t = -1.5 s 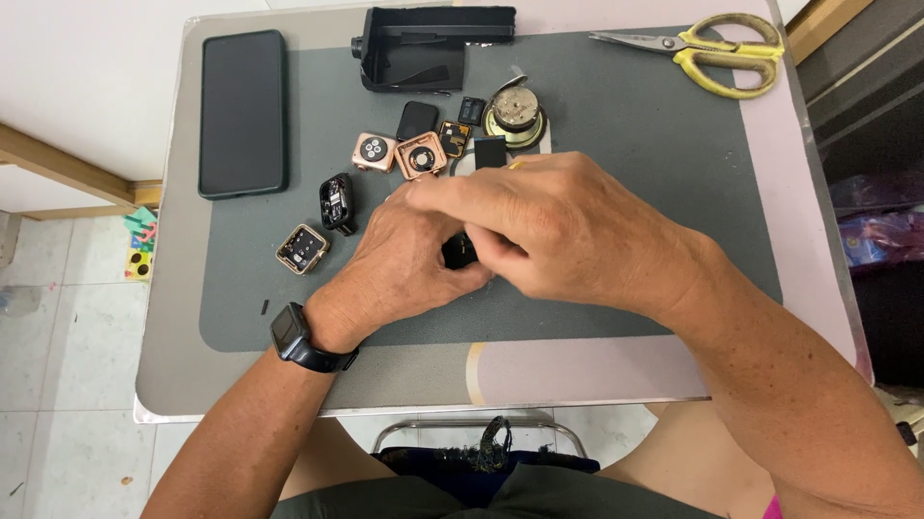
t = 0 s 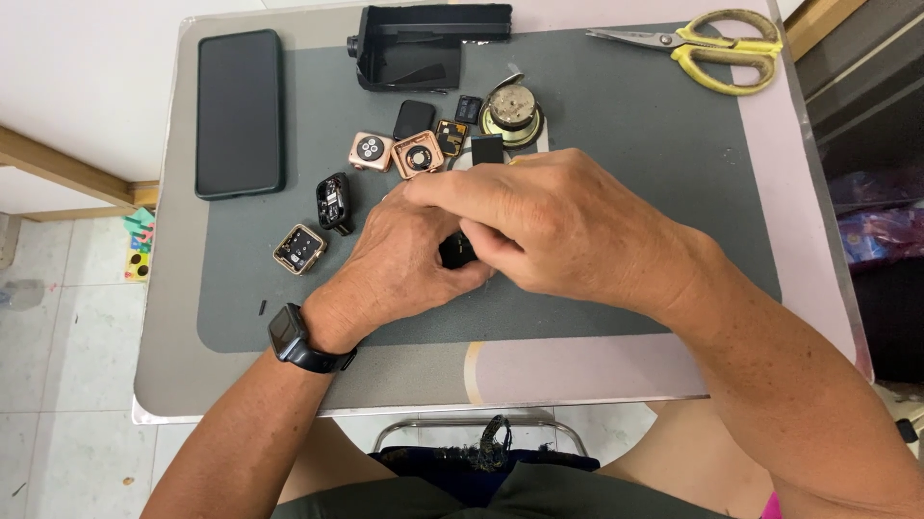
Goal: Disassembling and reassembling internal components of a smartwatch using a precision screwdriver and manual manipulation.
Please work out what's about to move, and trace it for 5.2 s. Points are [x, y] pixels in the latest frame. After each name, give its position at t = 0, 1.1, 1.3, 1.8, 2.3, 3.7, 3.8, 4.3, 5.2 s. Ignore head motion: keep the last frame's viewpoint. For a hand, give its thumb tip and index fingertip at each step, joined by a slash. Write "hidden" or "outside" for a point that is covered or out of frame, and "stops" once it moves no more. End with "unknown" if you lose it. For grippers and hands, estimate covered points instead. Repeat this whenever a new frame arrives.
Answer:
black precision screwdriver: hidden hidden hidden hidden hidden [494, 204] [493, 201] [492, 208] [497, 225]
right hand: [476, 195]/[416, 196] [473, 197]/[415, 188] [480, 201]/[413, 191] [473, 201]/[414, 191] [469, 199]/[417, 188] [490, 201]/[426, 167] [480, 195]/[428, 164] [485, 200]/[418, 174] [484, 207]/[412, 190]

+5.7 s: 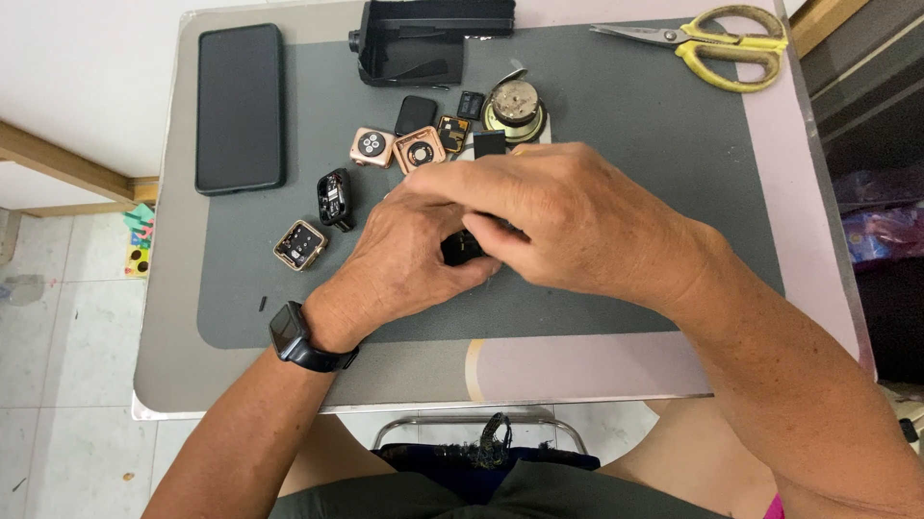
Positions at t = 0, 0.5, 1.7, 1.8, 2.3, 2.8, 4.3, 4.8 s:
black precision screwdriver: [498, 222] [493, 216] [491, 214] [491, 214] [493, 208] [502, 222] [501, 209] [506, 200]
left hand: [487, 249]/[490, 221] [487, 251]/[490, 224] [488, 249]/[485, 224] [489, 254]/[488, 227] [490, 258]/[492, 223] [483, 253]/[488, 228] [545, 462]/[528, 461] unknown
right hand: [480, 198]/[411, 182] [473, 193]/[420, 177] [478, 198]/[414, 186] [474, 189]/[421, 179] [478, 191]/[426, 176] [486, 198]/[414, 181] [489, 192]/[423, 165] [490, 194]/[436, 160]

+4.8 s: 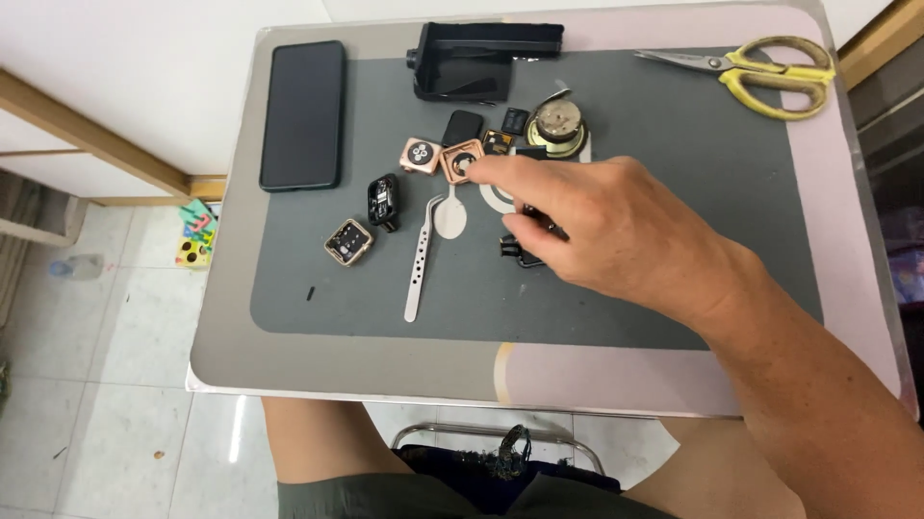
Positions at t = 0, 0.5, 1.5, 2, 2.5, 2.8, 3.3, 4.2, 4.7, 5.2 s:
black precision screwdriver: [537, 216] [543, 221] [536, 208] [536, 215] [537, 242] [531, 229] [530, 219] [533, 230] stops
right hand: [522, 210]/[474, 175] [524, 212]/[484, 180] [527, 219]/[474, 171] [519, 207]/[479, 175] [525, 222]/[453, 194] [520, 217]/[461, 185] [512, 206]/[471, 185] [517, 217]/[461, 189] stops

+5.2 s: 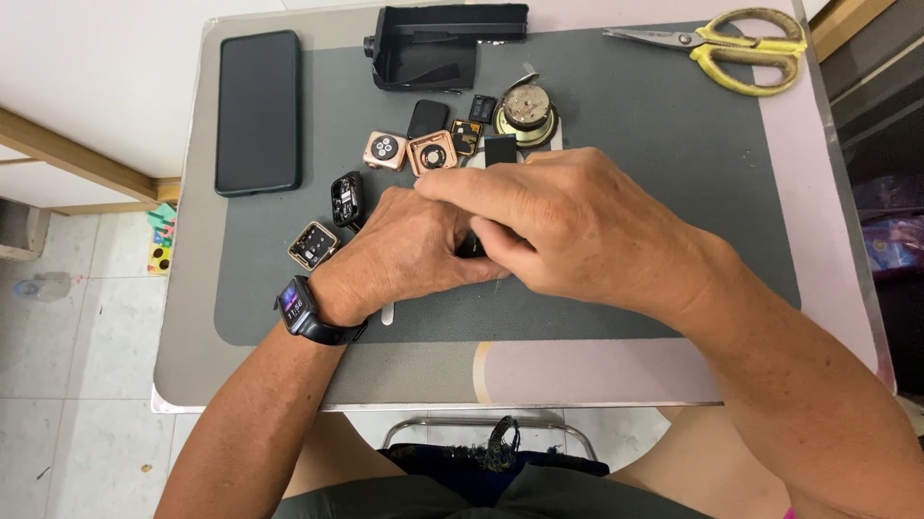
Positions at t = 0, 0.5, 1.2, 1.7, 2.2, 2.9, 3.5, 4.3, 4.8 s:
left hand: [507, 263]/[473, 240] [496, 266]/[465, 253] [499, 264]/[470, 249] [501, 260]/[455, 251] [499, 256]/[453, 248] [498, 260]/[466, 250] [499, 259]/[462, 249] [499, 260]/[459, 254] [504, 260]/[467, 249]
right hand: [481, 196]/[428, 184] [485, 194]/[436, 181] [493, 202]/[424, 182] [499, 210]/[417, 186] [499, 206]/[422, 183] [479, 198]/[431, 180] [488, 193]/[435, 180] [493, 192]/[439, 173] [500, 201]/[429, 176]

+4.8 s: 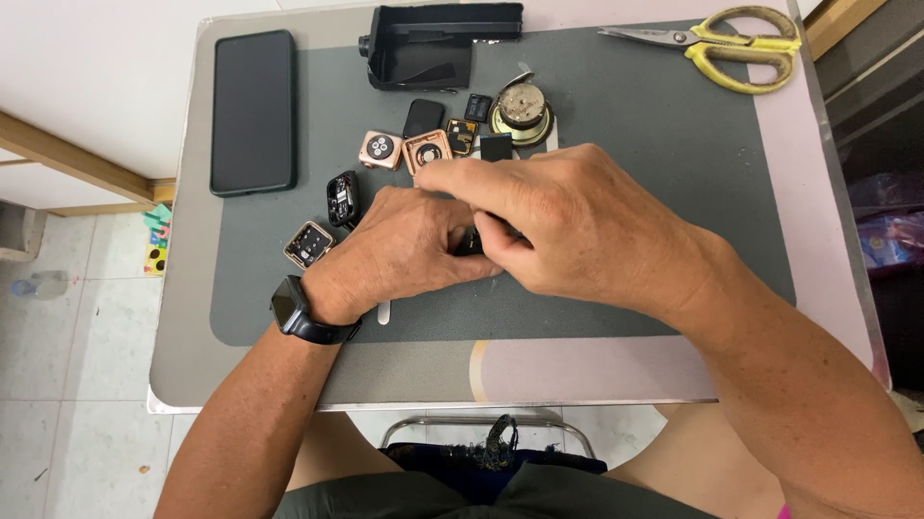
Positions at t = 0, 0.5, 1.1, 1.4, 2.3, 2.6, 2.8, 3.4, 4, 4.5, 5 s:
black precision screwdriver: [505, 226] [496, 211] [503, 199] [505, 220] [501, 204] [503, 223] [504, 214] [504, 204] [500, 207] [502, 215] [504, 222]
left hand: [500, 259]/[463, 247] [493, 257]/[454, 254] [491, 260]/[461, 242] [491, 256]/[455, 252] [494, 260]/[454, 247] [503, 255]/[463, 249] [495, 260]/[482, 243] [485, 253]/[465, 247] [493, 257]/[464, 248] [494, 255]/[472, 244] [499, 249]/[455, 247]
right hand: [495, 199]/[424, 174] [481, 184]/[438, 174] [496, 190]/[438, 149] [493, 195]/[428, 173] [493, 182]/[440, 157] [493, 199]/[424, 180] [495, 188]/[441, 176] [475, 272]/[442, 136] [476, 178]/[467, 190] [491, 188]/[439, 181] [500, 191]/[434, 185]

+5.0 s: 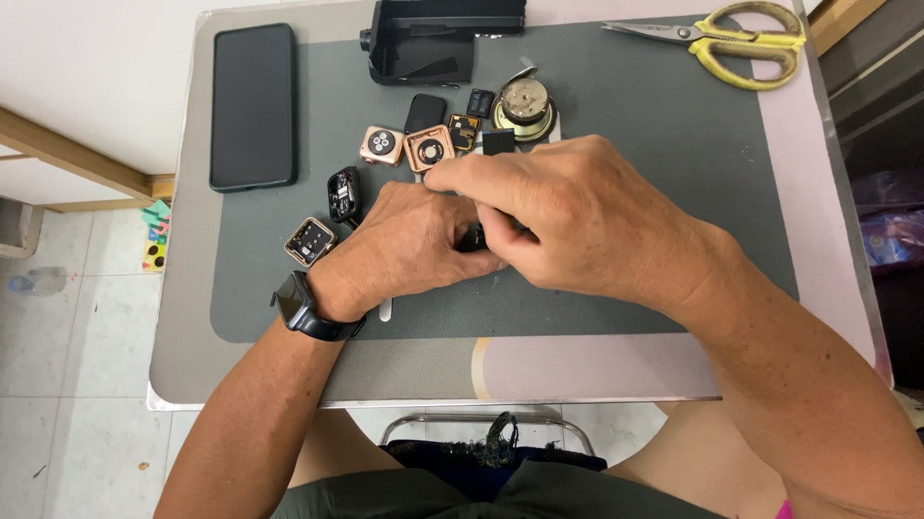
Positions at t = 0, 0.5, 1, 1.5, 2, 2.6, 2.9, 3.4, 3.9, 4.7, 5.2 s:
left hand: [501, 247]/[457, 244] [505, 253]/[470, 246] [504, 251]/[474, 241] [504, 250]/[465, 238] [499, 249]/[471, 237] [499, 251]/[469, 243] [496, 251]/[461, 244] [491, 258]/[463, 245] [612, 469]/[608, 485] [643, 454]/[651, 452] outside
right hand: [504, 187]/[438, 182] [495, 183]/[437, 178] [502, 192]/[433, 178] [496, 190]/[434, 183] [489, 189]/[439, 186] [495, 192]/[441, 179] [487, 194]/[439, 181] [485, 192]/[447, 178] [500, 188]/[468, 191] [505, 183]/[461, 172] [517, 194]/[491, 196]

